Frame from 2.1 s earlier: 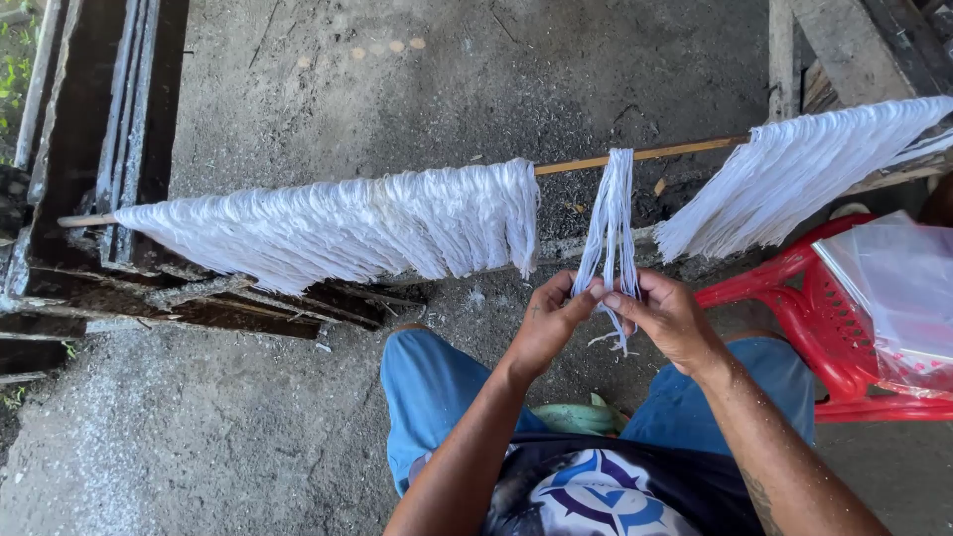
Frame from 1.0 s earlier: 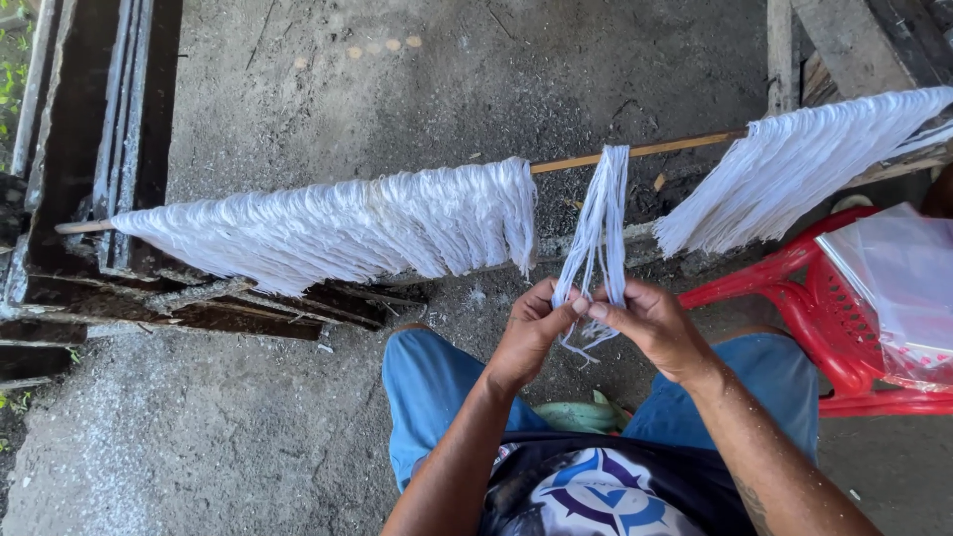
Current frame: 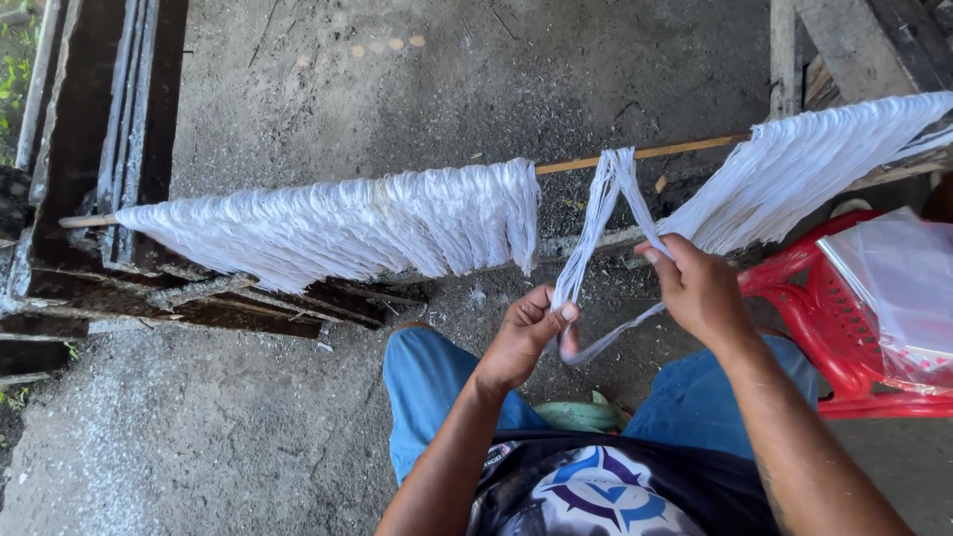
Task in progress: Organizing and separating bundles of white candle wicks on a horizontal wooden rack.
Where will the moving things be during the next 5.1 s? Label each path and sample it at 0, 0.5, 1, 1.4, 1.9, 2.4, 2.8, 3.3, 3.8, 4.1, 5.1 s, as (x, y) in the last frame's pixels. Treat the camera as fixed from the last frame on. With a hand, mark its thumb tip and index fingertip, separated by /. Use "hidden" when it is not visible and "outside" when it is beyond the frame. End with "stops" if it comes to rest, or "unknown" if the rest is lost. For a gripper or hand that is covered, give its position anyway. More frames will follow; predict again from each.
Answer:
small bundle of white candle wicks: (599, 226) (616, 232) (626, 229) (653, 215) (628, 221) (629, 224) (643, 224) (622, 248) (620, 235) (622, 231) (602, 228)
left hand: (579, 307)/(573, 317) (586, 289)/(586, 288) (584, 279)/(587, 280) (542, 285)/(549, 288) (556, 304)/(560, 308) (512, 282)/(519, 292) (534, 323)/(539, 330) (534, 314)/(551, 307) (627, 280)/(623, 271) (644, 284)/(633, 282) (615, 279)/(611, 280)
right hand: (647, 255)/(644, 248) (594, 276)/(595, 277) (616, 269)/(620, 273) (674, 254)/(674, 263) (619, 262)/(616, 269) (617, 275)/(622, 282) (630, 266)/(631, 270) (593, 311)/(586, 322) (622, 351)/(622, 330) (629, 276)/(630, 268) (699, 296)/(690, 298)

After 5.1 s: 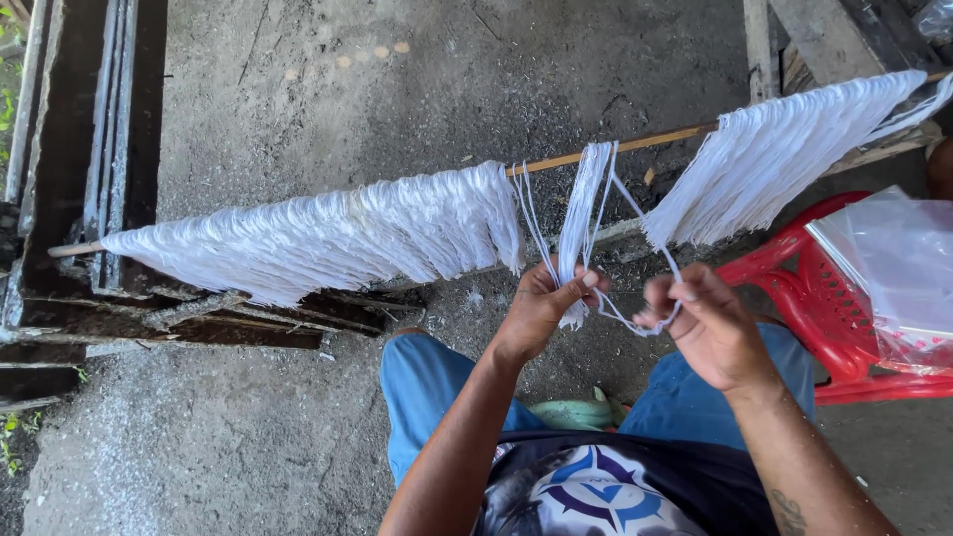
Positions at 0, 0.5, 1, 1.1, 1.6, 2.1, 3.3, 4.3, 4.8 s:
small bundle of white candle wicks: (579, 226) (598, 227) (586, 219) (589, 223) (595, 225) (591, 229) (594, 221) (591, 229) (591, 230)
left hand: (595, 277)/(592, 278) (595, 299)/(589, 303) (528, 268)/(536, 264) (543, 276)/(550, 278) (596, 273)/(589, 282) (559, 280)/(571, 297) (587, 253)/(586, 255) (574, 305)/(571, 301) (555, 296)/(555, 297)
right hand: (679, 289)/(671, 291) (587, 270)/(586, 267) (642, 259)/(643, 268) (635, 266)/(637, 280) (633, 292)/(631, 277) (620, 288)/(622, 282) (608, 283)/(612, 277) (568, 286)/(570, 282) (581, 290)/(579, 275)

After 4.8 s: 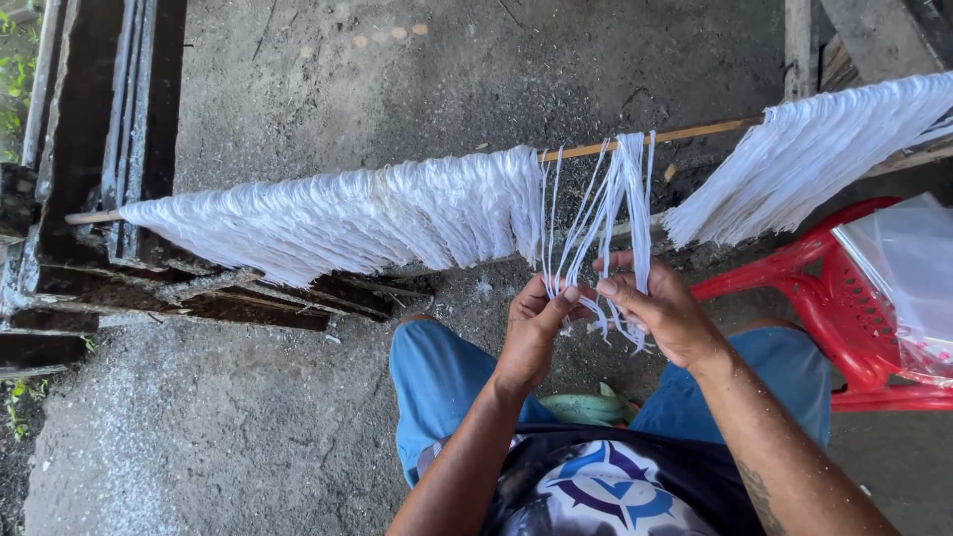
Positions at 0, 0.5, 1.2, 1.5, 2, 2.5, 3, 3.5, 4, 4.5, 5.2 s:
small bundle of white candle wicks: (616, 223) (611, 229) (617, 219) (617, 222) (611, 229) (620, 232) (619, 232) (625, 235) (753, 203) hidden hidden
small bundle of white candle wicks: hidden hidden hidden hidden hidden hidden hidden hidden (527, 202) (524, 207) (624, 182)
left hand: (575, 289)/(575, 290) (581, 286)/(582, 287) (610, 277)/(600, 277) (577, 269)/(577, 268) (589, 322)/(588, 320) (577, 317)/(579, 318) (576, 320)/(579, 323) (620, 336)/(608, 356) (568, 277)/(575, 274) (511, 166)/(515, 151) (528, 154)/(509, 160)
right hand: (603, 284)/(600, 269) (598, 302)/(602, 306) (610, 265)/(611, 264) (642, 267)/(638, 270) (606, 291)/(597, 294) (606, 299)/(606, 301) (618, 293)/(616, 302) (599, 305)/(590, 308) (753, 298)/(763, 287) (528, 184)/(532, 163) (648, 165)/(660, 166)

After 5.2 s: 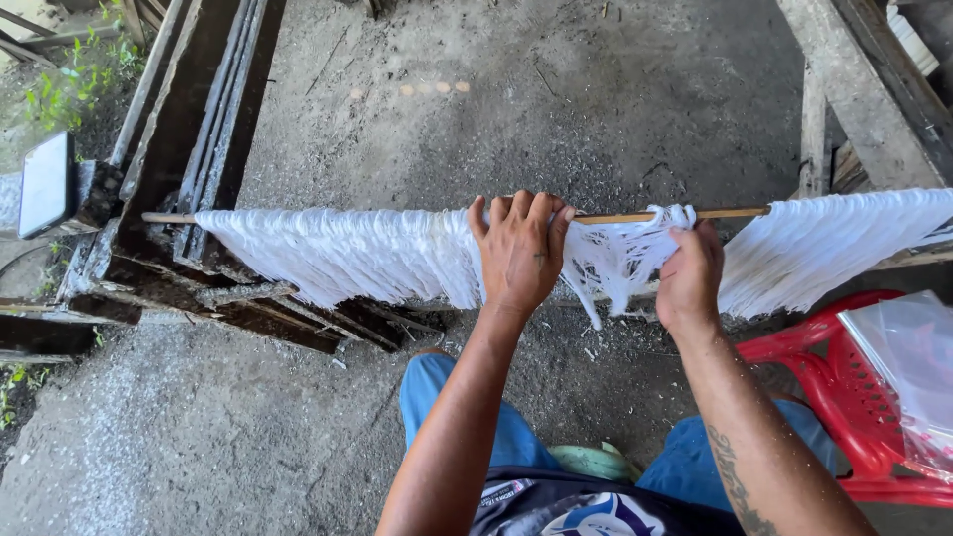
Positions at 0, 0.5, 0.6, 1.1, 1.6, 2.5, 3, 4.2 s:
small bundle of white candle wicks: (652, 247) (646, 262) (645, 258) (647, 267) (657, 284) (644, 289) (641, 285) (605, 285)
left hand: (573, 212)/(554, 215) (562, 238)/(552, 220) (562, 241)/(551, 219) (621, 293)/(617, 262) (579, 307)/(574, 285) (656, 320)/(650, 304) (642, 322)/(634, 321) (603, 316)/(606, 321)
right hand: (677, 235)/(688, 237) (655, 238)/(644, 245) (640, 250)/(624, 257) (626, 299)/(608, 311) (645, 323)/(632, 345) (641, 342)/(635, 335) (682, 318)/(681, 316) (682, 310)/(659, 312)

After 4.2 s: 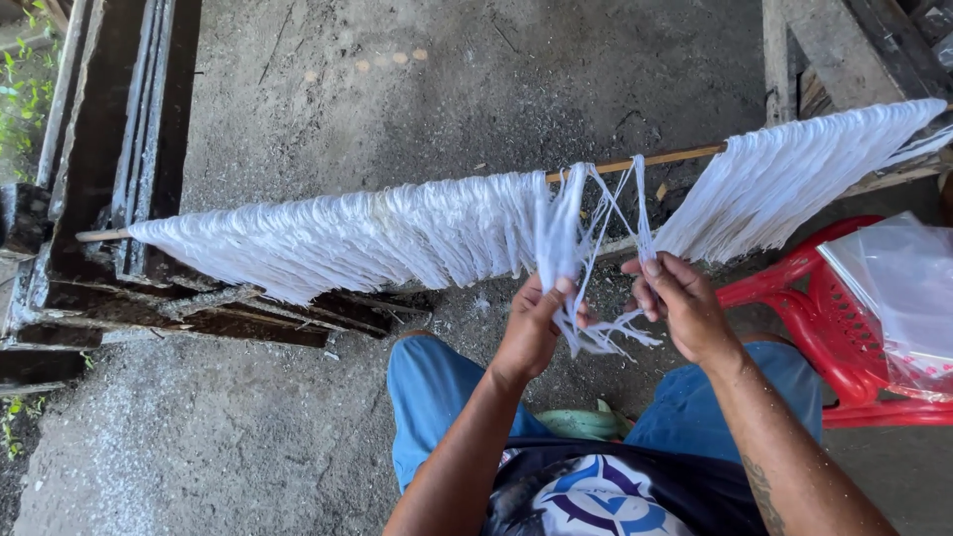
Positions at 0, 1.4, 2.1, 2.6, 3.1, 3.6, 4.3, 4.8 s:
small bundle of white candle wicks: (572, 247) (577, 248) (588, 247) (587, 247) (602, 245) stops
left hand: (570, 279)/(574, 284) (553, 296)/(554, 301) (568, 314)/(568, 320) (574, 322)/(569, 328) (547, 306)/(551, 310) (545, 321)/(549, 325) (569, 308)/(582, 317) (598, 317)/(596, 320)
right hand: (651, 263)/(629, 268) (632, 264)/(611, 268) (601, 295)/(594, 290) (595, 305)/(582, 301) (614, 294)/(607, 292) (625, 302)/(619, 308) (636, 284)/(628, 292) (598, 319)/(601, 334)

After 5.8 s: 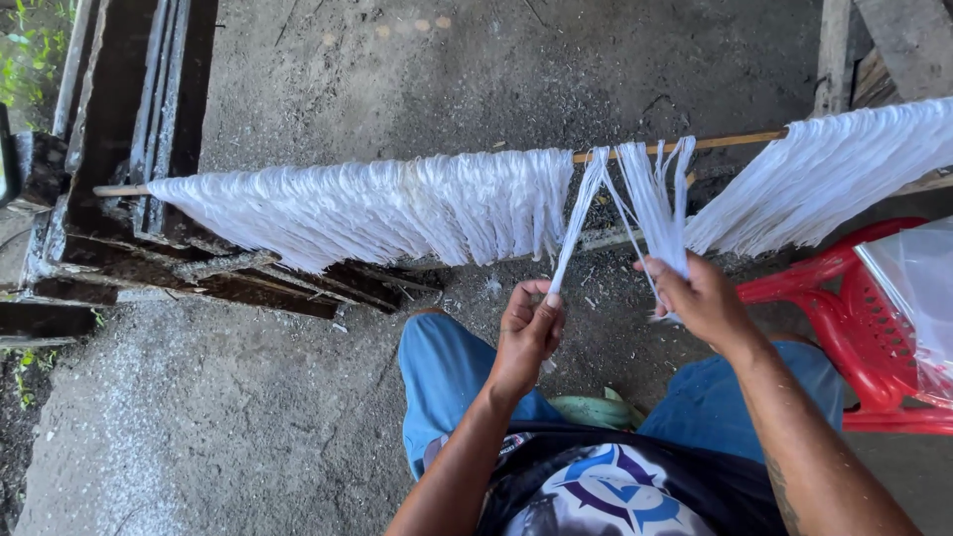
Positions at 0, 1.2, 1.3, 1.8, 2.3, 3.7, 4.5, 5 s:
small bundle of white candle wicks: (649, 228) (634, 246) (633, 246) (636, 243) (639, 245) (634, 241) (636, 222) (630, 243)
left hand: (553, 296)/(555, 290) (592, 321)/(591, 318) (592, 323)/(591, 320) (591, 312)/(593, 294) (574, 308)/(572, 314) (580, 322)/(584, 329) (579, 333)/(585, 330) (601, 334)/(604, 336)
right hand: (652, 265)/(645, 278) (605, 310)/(602, 302) (600, 313)/(601, 314) (611, 318)/(613, 324) (632, 309)/(638, 313) (630, 322)/(631, 326) (607, 247)/(612, 254) (602, 297)/(597, 317)

